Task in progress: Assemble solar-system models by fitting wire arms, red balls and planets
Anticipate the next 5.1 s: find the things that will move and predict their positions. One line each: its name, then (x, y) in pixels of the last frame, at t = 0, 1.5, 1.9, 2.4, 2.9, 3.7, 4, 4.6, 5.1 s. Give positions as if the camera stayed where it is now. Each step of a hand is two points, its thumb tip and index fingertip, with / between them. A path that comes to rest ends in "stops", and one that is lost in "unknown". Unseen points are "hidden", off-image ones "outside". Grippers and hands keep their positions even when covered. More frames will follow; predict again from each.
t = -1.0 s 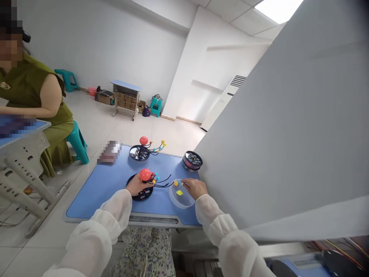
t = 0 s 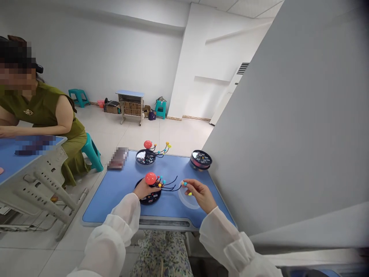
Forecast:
yellow ringed planet: (190, 194) (190, 194) (190, 194) (190, 194) (190, 194) (190, 194) (190, 194) (197, 193) (205, 191)
blue planet ball: (185, 184) (163, 181) (162, 183) (161, 181) (162, 186) stops
left hand: (162, 188)/(160, 185) (159, 187)/(159, 182) (160, 186)/(160, 185) (160, 185)/(161, 184) (161, 187)/(160, 185) (140, 194)/(141, 193) (162, 199)/(167, 191) (166, 198)/(170, 192) (161, 220)/(167, 212)
right hand: (187, 182)/(183, 180) (165, 182)/(164, 176) (162, 179)/(159, 179) (163, 179)/(160, 178) (188, 175)/(185, 177) (193, 181)/(191, 186) (189, 185)/(187, 185) (202, 184)/(196, 182) (206, 193)/(202, 186)

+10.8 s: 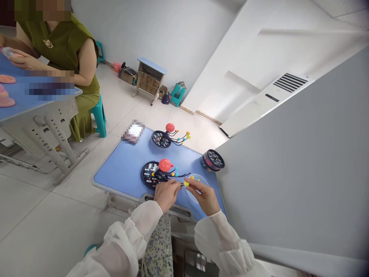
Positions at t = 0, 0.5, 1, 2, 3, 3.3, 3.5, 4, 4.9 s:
orange planet ball: (193, 178) (193, 178) (194, 177) (197, 177) (225, 190) (202, 203) (192, 191) (201, 180) (215, 181)
left hand: (180, 186)/(181, 188) (180, 186)/(180, 189) (178, 186)/(181, 189) (168, 187)/(177, 181) (176, 154)/(171, 157) (162, 164)/(161, 162) (157, 172)/(156, 168) (170, 160)/(168, 162) (145, 171)/(144, 170)
right hand: (187, 186)/(184, 179) (188, 186)/(183, 179) (182, 187)/(180, 184) (194, 176)/(193, 176) (220, 188)/(209, 181) (198, 200)/(188, 199) (191, 188)/(181, 187) (196, 178)/(188, 177) (206, 179)/(195, 176)

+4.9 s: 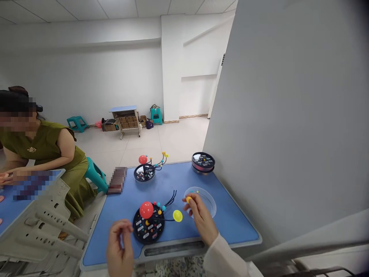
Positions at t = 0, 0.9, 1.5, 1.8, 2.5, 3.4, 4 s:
orange planet ball: (189, 199) (179, 199) (176, 202) (176, 203) (176, 208) stops
left hand: (127, 225)/(127, 223) (179, 207)/(176, 201) (181, 208)/(178, 207) (181, 208)/(178, 208) unknown
right hand: (190, 198)/(184, 197) (179, 198)/(175, 198) (176, 200)/(174, 200) (176, 205)/(174, 201) (174, 208)/(174, 207) (195, 189)/(194, 192) (188, 185)/(184, 185)

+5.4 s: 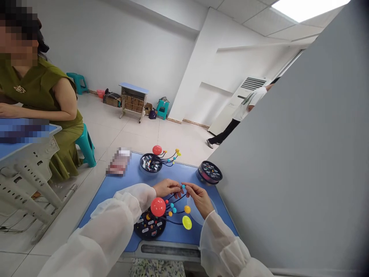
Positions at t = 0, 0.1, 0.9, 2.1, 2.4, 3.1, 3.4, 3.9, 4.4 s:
tiny yellow planet bead: hidden hidden hidden hidden hidden (195, 196) (187, 195) (185, 193) hidden
right hand: (186, 184)/(180, 183) (186, 184)/(180, 182) (181, 185)/(177, 184) (206, 194)/(202, 196) (206, 194)/(201, 195) (195, 192)/(193, 194) (187, 192)/(186, 192) (186, 190)/(183, 192) (182, 190)/(182, 194)

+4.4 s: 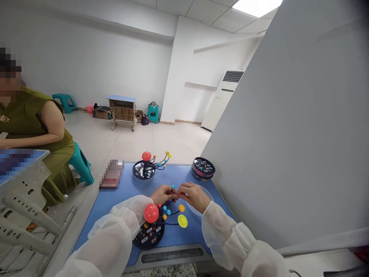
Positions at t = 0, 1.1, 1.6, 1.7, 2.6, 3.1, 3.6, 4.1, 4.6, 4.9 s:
solar-system model with black base and red sun: (149, 229) (150, 228) (149, 228) (149, 228) (154, 228) (154, 228) (154, 228) (154, 228) (157, 228) (158, 229)
yellow ringed planet: (183, 221) (183, 221) (183, 221) (183, 221) (181, 218) (178, 220) (192, 214) (192, 189) (183, 189) (182, 189)
tiny yellow planet bead: hidden (180, 193) (192, 187) (192, 189) (200, 202) (200, 202) hidden hidden hidden hidden
left hand: (180, 196)/(177, 197) (180, 196)/(178, 198) (179, 196)/(177, 197) (179, 196)/(178, 197) (177, 240)/(180, 240) (175, 217)/(179, 221) (181, 217)/(184, 214) (144, 184)/(147, 188) (184, 196)/(183, 192) (184, 196)/(182, 198)
right hand: (176, 191)/(178, 196) (178, 195)/(177, 193) (194, 188)/(191, 189) (199, 194)/(196, 195) (177, 221)/(175, 213) (178, 217)/(173, 212) (189, 211)/(184, 202) (195, 188)/(186, 185) (186, 186)/(180, 186) (184, 188)/(179, 186)

